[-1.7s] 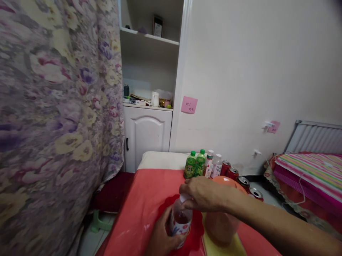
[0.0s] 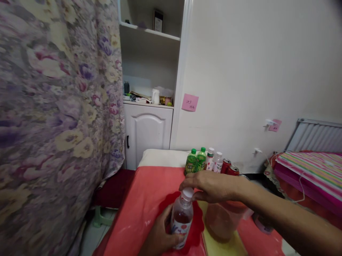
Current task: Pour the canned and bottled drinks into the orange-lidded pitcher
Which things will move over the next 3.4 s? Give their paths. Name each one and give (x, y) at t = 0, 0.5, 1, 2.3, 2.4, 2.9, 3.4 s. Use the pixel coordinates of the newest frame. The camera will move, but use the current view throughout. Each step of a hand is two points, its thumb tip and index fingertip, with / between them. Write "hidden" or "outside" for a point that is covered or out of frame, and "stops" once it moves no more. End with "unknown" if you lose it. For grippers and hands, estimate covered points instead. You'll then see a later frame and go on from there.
right hand: (193, 198)/(180, 196) (192, 200)/(183, 201) (192, 201)/(184, 205) (185, 205)/(185, 196) (183, 209)/(183, 192) (188, 202)/(177, 183) (187, 207)/(177, 189)

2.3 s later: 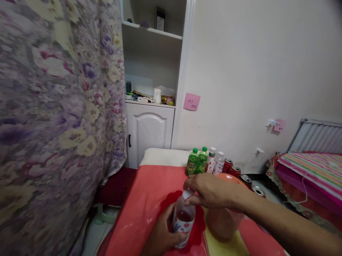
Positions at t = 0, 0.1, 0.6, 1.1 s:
right hand: (187, 204)/(186, 194) (185, 207)/(185, 191) (190, 201)/(179, 182) (189, 206)/(179, 187)

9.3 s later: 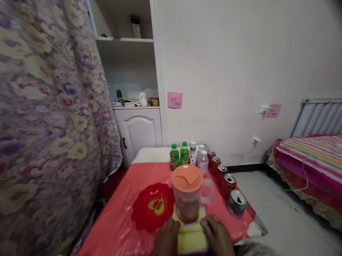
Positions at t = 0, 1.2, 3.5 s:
left hand: (177, 242)/(180, 231) (170, 234)/(177, 222) (180, 252)/(185, 241)
right hand: (203, 222)/(200, 226) (196, 236)/(189, 233) (204, 245)/(194, 240)

